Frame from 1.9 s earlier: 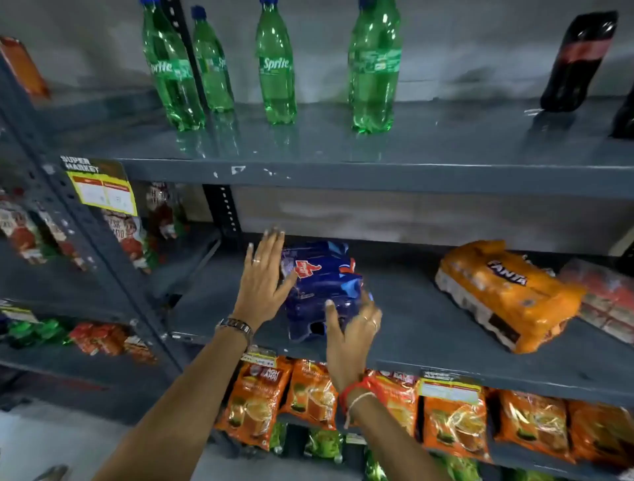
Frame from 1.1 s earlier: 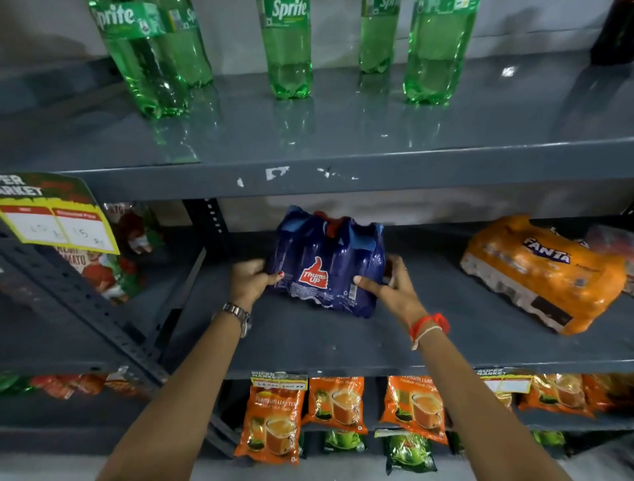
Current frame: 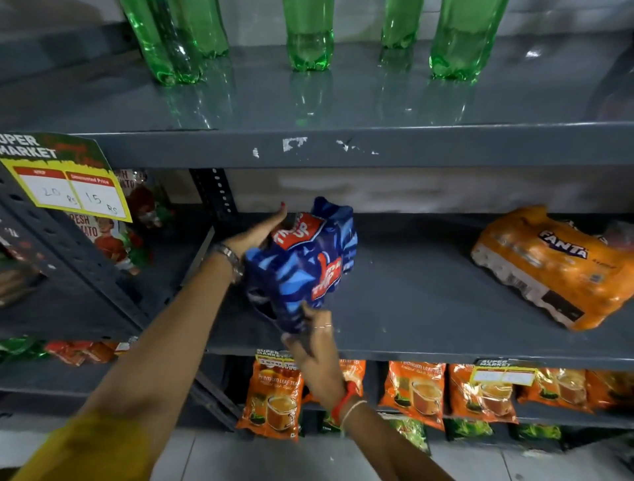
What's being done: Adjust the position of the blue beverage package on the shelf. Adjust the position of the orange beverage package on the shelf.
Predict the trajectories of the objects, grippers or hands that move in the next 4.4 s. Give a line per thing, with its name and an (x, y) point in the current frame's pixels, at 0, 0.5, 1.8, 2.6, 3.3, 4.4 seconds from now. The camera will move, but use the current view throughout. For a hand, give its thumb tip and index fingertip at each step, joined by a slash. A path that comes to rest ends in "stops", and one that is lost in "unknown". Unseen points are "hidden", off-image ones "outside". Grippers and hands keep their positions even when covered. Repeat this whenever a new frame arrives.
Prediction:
blue Thums Up bottle pack: (302, 263) (289, 258) (325, 299) (613, 306) stops
orange Fanta bottle pack: (555, 266) (555, 266) (555, 266) (555, 263) (516, 264) (525, 269)
left hand: (290, 208)/(301, 240) (218, 228)/(235, 228) (248, 227)/(260, 224) (529, 224)/(506, 229) (500, 305)/(467, 279) (581, 200)/(529, 229)
right hand: (279, 332)/(291, 304) (362, 249)/(362, 239) (405, 252)/(414, 238) (606, 275)/(616, 291) (581, 315)/(607, 284) (508, 349)/(497, 300)

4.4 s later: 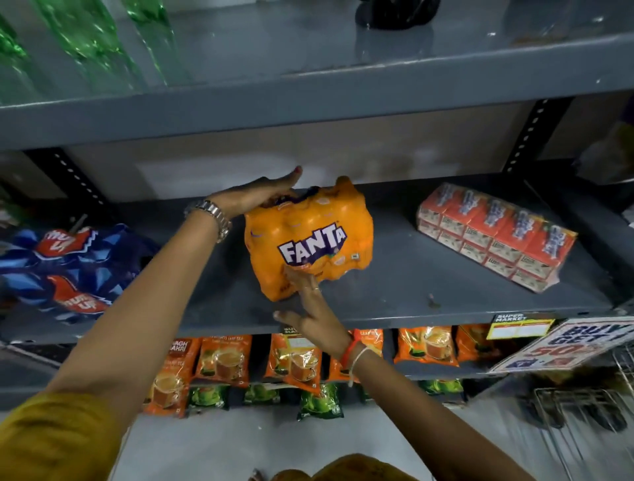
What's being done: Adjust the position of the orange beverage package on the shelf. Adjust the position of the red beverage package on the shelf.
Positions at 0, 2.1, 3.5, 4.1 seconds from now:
orange Fanta bottle pack: (309, 238) (311, 263) stops
red juice carton pack: (495, 236) (480, 231) (480, 250) (485, 245)
left hand: (302, 168)/(307, 199) (474, 197)/(442, 171) (478, 247)/(457, 244) (543, 196)/(512, 233)
right hand: (270, 316)/(281, 270) (532, 237)/(547, 249) (590, 248)/(588, 245) (459, 305)/(452, 274)

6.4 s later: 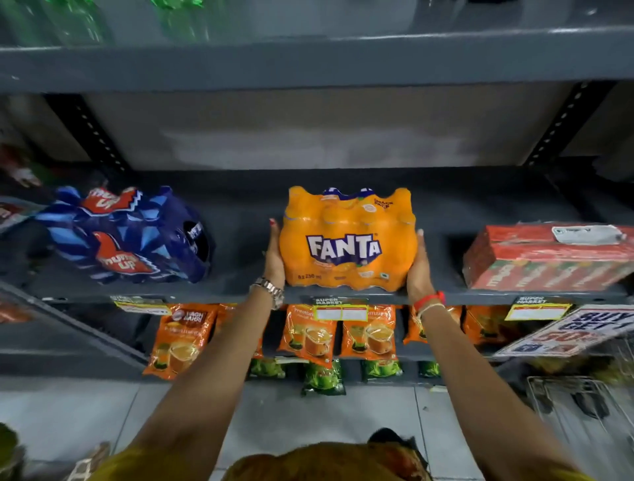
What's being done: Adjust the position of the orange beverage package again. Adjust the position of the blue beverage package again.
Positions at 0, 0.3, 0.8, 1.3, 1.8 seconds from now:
orange Fanta bottle pack: (348, 239) (334, 243) (332, 242) (356, 245) (356, 245)
right hand: (414, 233)/(407, 239) (405, 235)/(413, 252) (413, 237)/(401, 238) (204, 284)/(208, 274) (208, 225)/(179, 224)

